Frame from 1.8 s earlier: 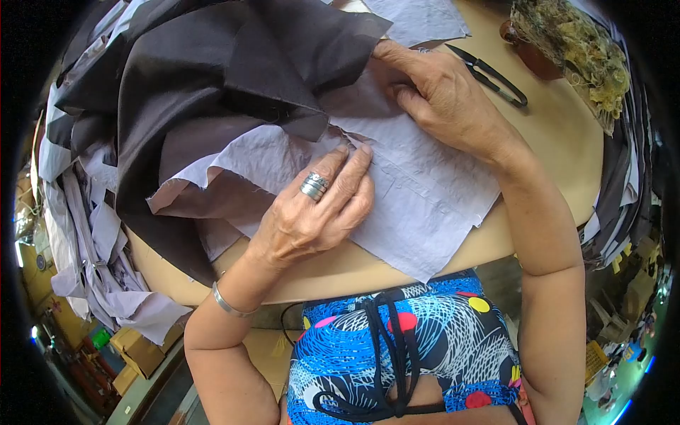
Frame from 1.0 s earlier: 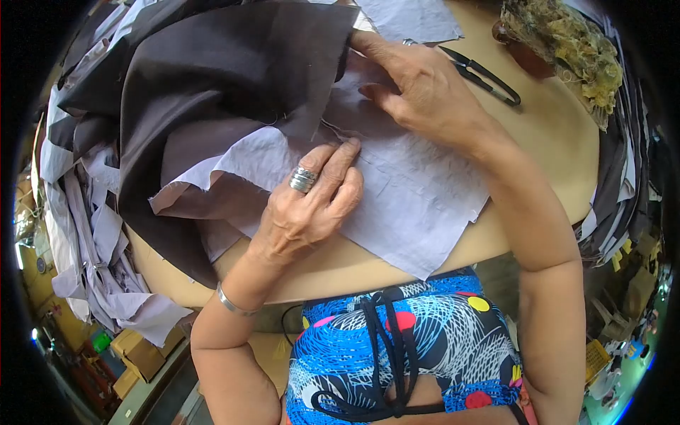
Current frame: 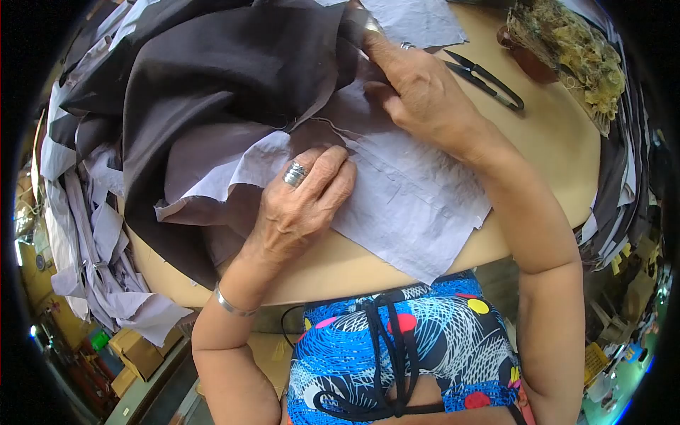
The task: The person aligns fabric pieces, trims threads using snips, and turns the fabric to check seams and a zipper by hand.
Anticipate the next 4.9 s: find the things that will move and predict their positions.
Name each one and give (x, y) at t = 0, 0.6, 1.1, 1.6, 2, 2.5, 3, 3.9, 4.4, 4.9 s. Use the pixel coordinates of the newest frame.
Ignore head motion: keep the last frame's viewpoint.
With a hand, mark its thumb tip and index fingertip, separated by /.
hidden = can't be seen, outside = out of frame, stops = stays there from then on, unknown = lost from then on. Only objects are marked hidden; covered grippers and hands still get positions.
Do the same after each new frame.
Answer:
lavender zippered fabric piece with dark lining: (297, 130) (300, 132) (291, 114) (295, 116) (303, 126) (305, 128) (307, 129) (304, 129) (302, 127) (299, 128)
left hand: (334, 187)/(346, 165) (336, 178)/(345, 165) (337, 150)/(350, 133) (344, 155)/(354, 138) (338, 181)/(352, 164) (342, 182)/(348, 174) (350, 194)/(366, 183) (352, 197)/(367, 188) (329, 180)/(339, 168) (336, 183)/(348, 176)
right hand: (377, 82)/(348, 37) (382, 73)/(359, 58) (371, 81)/(334, 36) (378, 85)/(354, 68) (385, 88)/(368, 67) (385, 82)/(365, 65) (388, 84)/(373, 76) (377, 84)/(360, 64) (370, 86)/(344, 37) (376, 92)/(363, 55)

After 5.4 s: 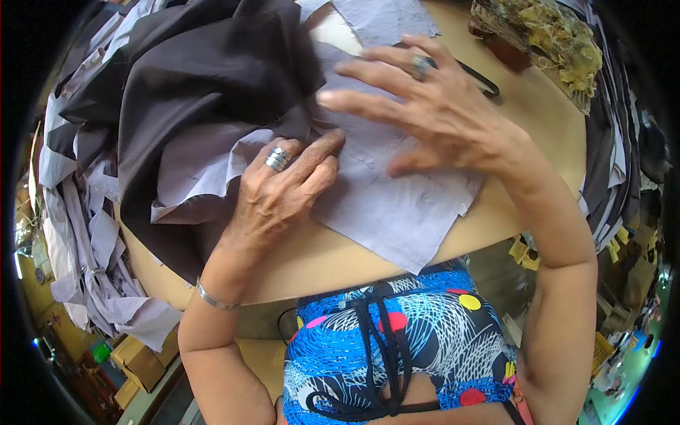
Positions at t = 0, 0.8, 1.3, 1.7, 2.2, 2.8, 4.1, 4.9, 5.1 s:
lavender zippered fabric piece with dark lining: (292, 122) (283, 106) (305, 119) (313, 118) (285, 118) (283, 130) stops
left hand: (316, 172)/(321, 168) (298, 152)/(306, 133) (291, 129)/(292, 117) (293, 104)/(293, 94) (294, 166)/(315, 148) (311, 177)/(322, 155) (311, 174)/(316, 158) (310, 170)/(318, 156) (311, 176)/(322, 165)
right hand: (399, 157)/(327, 103) (378, 180)/(369, 167) (366, 181)/(358, 166) (364, 180)/(354, 165) (363, 169)/(349, 155) (372, 74)/(341, 52) (370, 83)/(319, 45) (355, 78)/(326, 56) (352, 81)/(315, 49)

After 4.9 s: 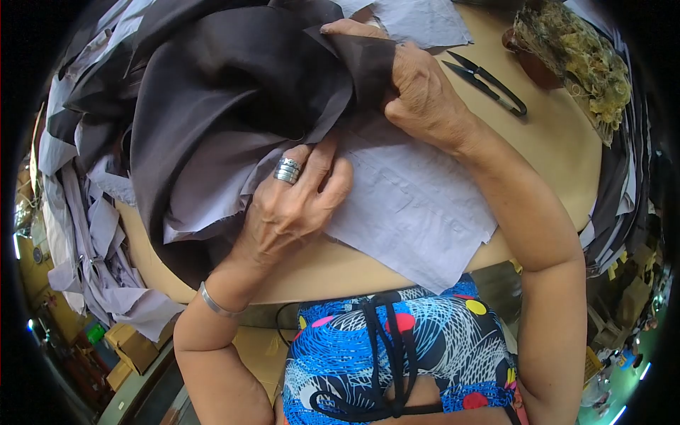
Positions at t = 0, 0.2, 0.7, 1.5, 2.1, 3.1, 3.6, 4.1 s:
lavender zippered fabric piece with dark lining: (303, 130) (299, 128) (283, 106) (276, 104) (304, 122) (307, 125) (300, 124) (297, 129)
black thread snips: (489, 85) (489, 85) (489, 85) (489, 85) (489, 85) (489, 85) (486, 80) (339, 127)
left hand: (325, 176)/(336, 162) (325, 182)/(339, 173) (317, 171)/(319, 127) (313, 162)/(315, 88) (284, 120)/(295, 102) (291, 119)/(289, 105) (316, 153)/(289, 111) (314, 152)/(290, 110)
right hand: (379, 81)/(352, 54) (376, 84)/(341, 46) (379, 185)/(370, 168) (353, 173)/(337, 155) (359, 176)/(348, 155) (364, 166)/(342, 149) (497, 102)/(496, 73) (374, 132)/(339, 99)

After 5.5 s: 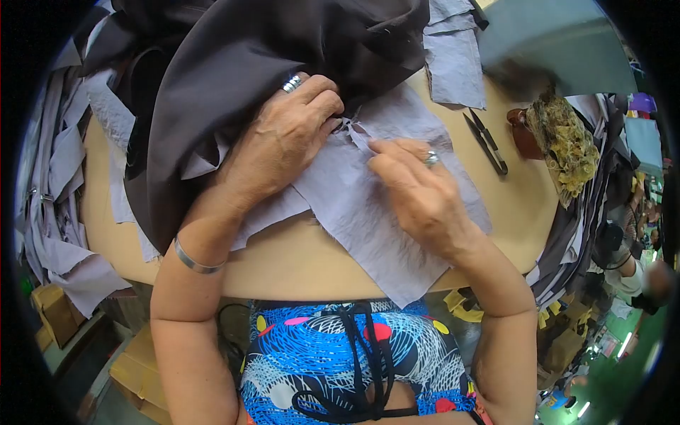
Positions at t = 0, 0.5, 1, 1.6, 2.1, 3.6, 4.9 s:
lavender zippered fabric piece with dark lining: (340, 133) (338, 138) (334, 137) (333, 138) (331, 135) (327, 112) (330, 125)
left hand: (332, 123)/(335, 109) (322, 112)/(337, 102) (325, 110)/(334, 101) (324, 122)/(329, 98) (320, 115)/(330, 102) (307, 155)/(314, 149) (329, 91)/(324, 83)
right hand: (390, 182)/(379, 162) (376, 183)/(367, 164) (372, 185)/(365, 165) (368, 179)/(360, 158) (372, 175)/(362, 157) (359, 173)/(354, 154) (366, 175)/(360, 155)

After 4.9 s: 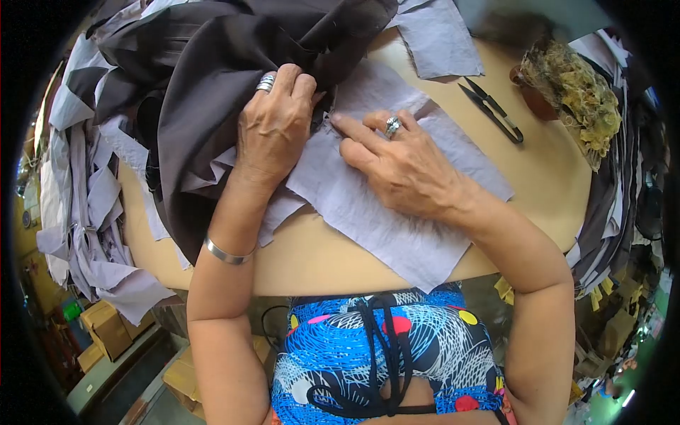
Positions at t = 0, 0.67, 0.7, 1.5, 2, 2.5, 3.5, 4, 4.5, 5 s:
lavender zippered fabric piece with dark lining: (319, 125) (320, 136) (322, 137) (345, 144) (247, 189) (215, 181) (80, 368) (288, 154) (264, 151) (263, 133)
left hand: (313, 94)/(305, 88) (319, 93)/(312, 86) (321, 93)/(313, 85) (333, 246)/(339, 152) (290, 158)/(302, 154) (341, 192)/(327, 193) (80, 206)/(54, 199) (263, 132)/(263, 87) (232, 85)/(232, 71) (183, 78)/(165, 67)
right hand: (365, 167)/(354, 148) (398, 201)/(390, 186) (406, 208)/(399, 192) (524, 115)/(519, 78) outside outside (349, 193)/(303, 180) (444, 69)/(419, 57) (449, 85)/(437, 44) (455, 80)/(441, 54)

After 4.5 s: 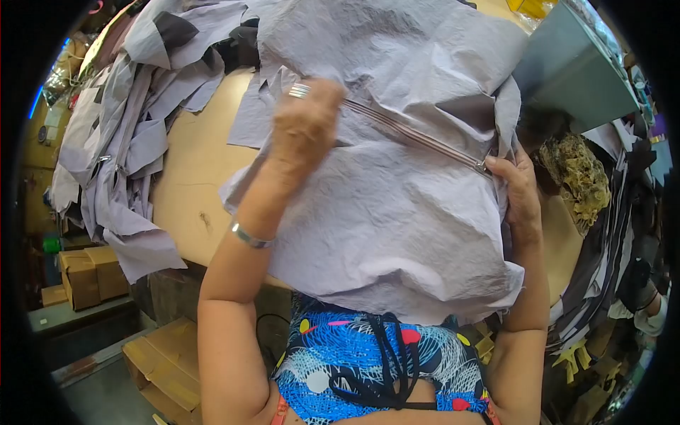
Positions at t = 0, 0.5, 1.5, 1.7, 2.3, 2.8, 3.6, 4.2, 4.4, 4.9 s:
lavender zippered fabric piece with dark lining: (388, 165) (393, 155) (348, 169) (369, 172) (357, 176) (351, 206) (104, 123) (113, 127) stops
lavender fabric piece with dark lining: (304, 12) (304, 12) (304, 12) (304, 12) (304, 12) (304, 12) (304, 12) (363, 3) (384, 10) (329, 115)
left hand: (331, 104)/(336, 93) (274, 77)/(262, 58) (147, 143)/(139, 140) (150, 134)/(125, 125) (322, 155)/(335, 128) (280, 258)/(337, 259) (123, 142)/(125, 123) (340, 2)/outside (345, 2)/outside (245, 207)/(240, 175)
right hand: (488, 158)/(486, 125) (492, 154)/(486, 132) (491, 149)/(479, 135) (493, 147)/(480, 133) (514, 158)/(494, 144) (488, 165)/(471, 148) (458, 175)/(447, 162) (451, 180)/(443, 165) (453, 179)/(446, 162) (455, 168)/(471, 126)

